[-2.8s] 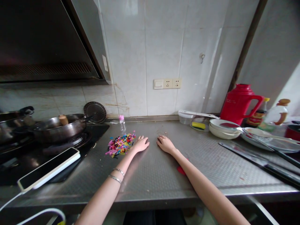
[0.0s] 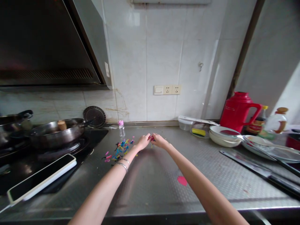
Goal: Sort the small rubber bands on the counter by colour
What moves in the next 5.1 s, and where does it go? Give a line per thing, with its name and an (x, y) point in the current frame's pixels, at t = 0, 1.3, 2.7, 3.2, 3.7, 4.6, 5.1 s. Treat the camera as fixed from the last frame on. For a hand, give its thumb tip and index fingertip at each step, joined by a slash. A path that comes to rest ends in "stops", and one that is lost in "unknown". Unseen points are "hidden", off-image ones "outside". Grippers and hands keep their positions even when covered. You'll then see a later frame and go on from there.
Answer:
pile of small colourful rubber bands: (151, 139) (155, 145) (148, 147) (152, 146) stops
left hand: (152, 138)/(151, 139) (111, 154)/(111, 151) (139, 143)/(140, 142) (131, 141)/(133, 141) (105, 159)/(106, 155) (103, 162)/(103, 159) (107, 159)/(106, 157)
right hand: (152, 141)/(152, 140) (136, 156)/(133, 147) (144, 141)/(144, 141) (150, 146)/(147, 143) unknown

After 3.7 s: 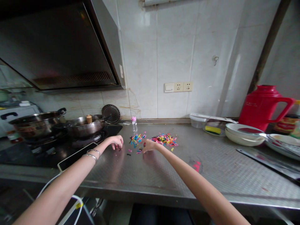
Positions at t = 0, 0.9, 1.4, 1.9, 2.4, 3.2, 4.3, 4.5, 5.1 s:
left hand: (122, 149)/(122, 146) (121, 151)/(120, 149) (123, 148)/(123, 147) (129, 155)/(131, 152) (134, 152)/(133, 152) (135, 143)/(136, 134) (136, 141)/(137, 140) (140, 137)/(141, 136) (148, 132)/(149, 129)

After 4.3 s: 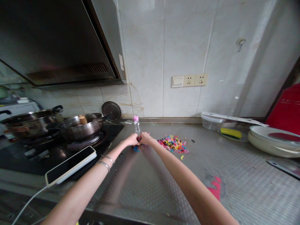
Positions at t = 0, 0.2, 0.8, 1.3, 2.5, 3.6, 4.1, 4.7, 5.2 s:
left hand: (138, 145)/(140, 143) (143, 140)/(144, 139) (152, 134)/(153, 130) (151, 139)/(151, 134) (160, 139)/(165, 137) (121, 152)/(120, 151) (120, 158)/(120, 157) (143, 146)/(142, 147) (133, 143)/(136, 141)
right hand: (140, 144)/(140, 140) (146, 139)/(146, 138) (167, 135)/(165, 131) (162, 143)/(163, 138) (172, 135)/(170, 134) unknown

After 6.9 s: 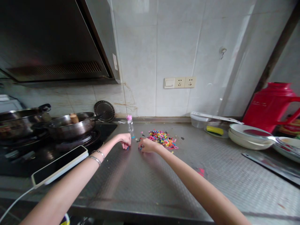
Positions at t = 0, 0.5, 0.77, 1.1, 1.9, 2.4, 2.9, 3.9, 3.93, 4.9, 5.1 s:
pile of small colourful rubber bands: (162, 139) (162, 139) (162, 139) (162, 139) (155, 139) (161, 140) (155, 139) stops
left hand: (131, 148)/(129, 147) (129, 149)/(129, 148) (129, 150)/(129, 148) (141, 138)/(141, 138) (139, 140)/(143, 141) (155, 140)/(157, 134) (147, 138)/(150, 141) (141, 147)/(142, 149) (141, 147)/(143, 149) (130, 129)/(130, 127) (126, 127)/(124, 123)
right hand: (143, 149)/(139, 148) (155, 138)/(150, 137) (168, 141)/(164, 140) (174, 154)/(168, 152) (161, 138)/(160, 136) (163, 137)/(160, 135) (161, 139)/(159, 135) (177, 135)/(174, 131) (177, 135)/(174, 131) (176, 147)/(172, 143) (176, 148)/(173, 146)

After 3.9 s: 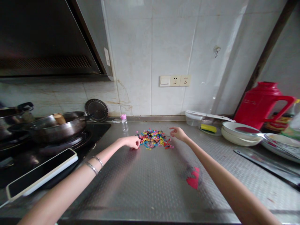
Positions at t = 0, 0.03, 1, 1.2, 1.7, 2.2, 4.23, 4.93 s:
pink bottle cap: (124, 117) (124, 117) (124, 117) (124, 117) (123, 117) (126, 117) hidden (132, 118)
left hand: (136, 148)/(137, 150) (136, 148)/(137, 150) (124, 129)/(124, 127) (120, 127)/(117, 123) (128, 127)/(121, 122) (130, 125)/(127, 124) unknown
right hand: (173, 134)/(170, 130) (172, 134)/(169, 130) (171, 146)/(167, 142) (171, 148)/(168, 146) (170, 143)/(167, 142) stops

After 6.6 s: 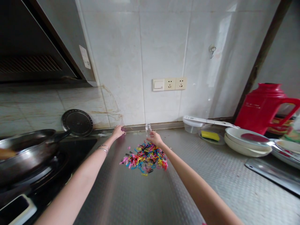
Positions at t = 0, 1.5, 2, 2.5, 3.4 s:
pink bottle cap: (123, 130) (148, 124) stops
left hand: (124, 133)/(124, 128) (150, 127)/(152, 123) (150, 126)/(151, 124) (150, 128)/(152, 124) (136, 129)/(135, 124)
right hand: (147, 139)/(149, 133) (147, 140)/(149, 134) (147, 140)/(149, 134) (147, 140)/(149, 134) (161, 146)/(159, 138)

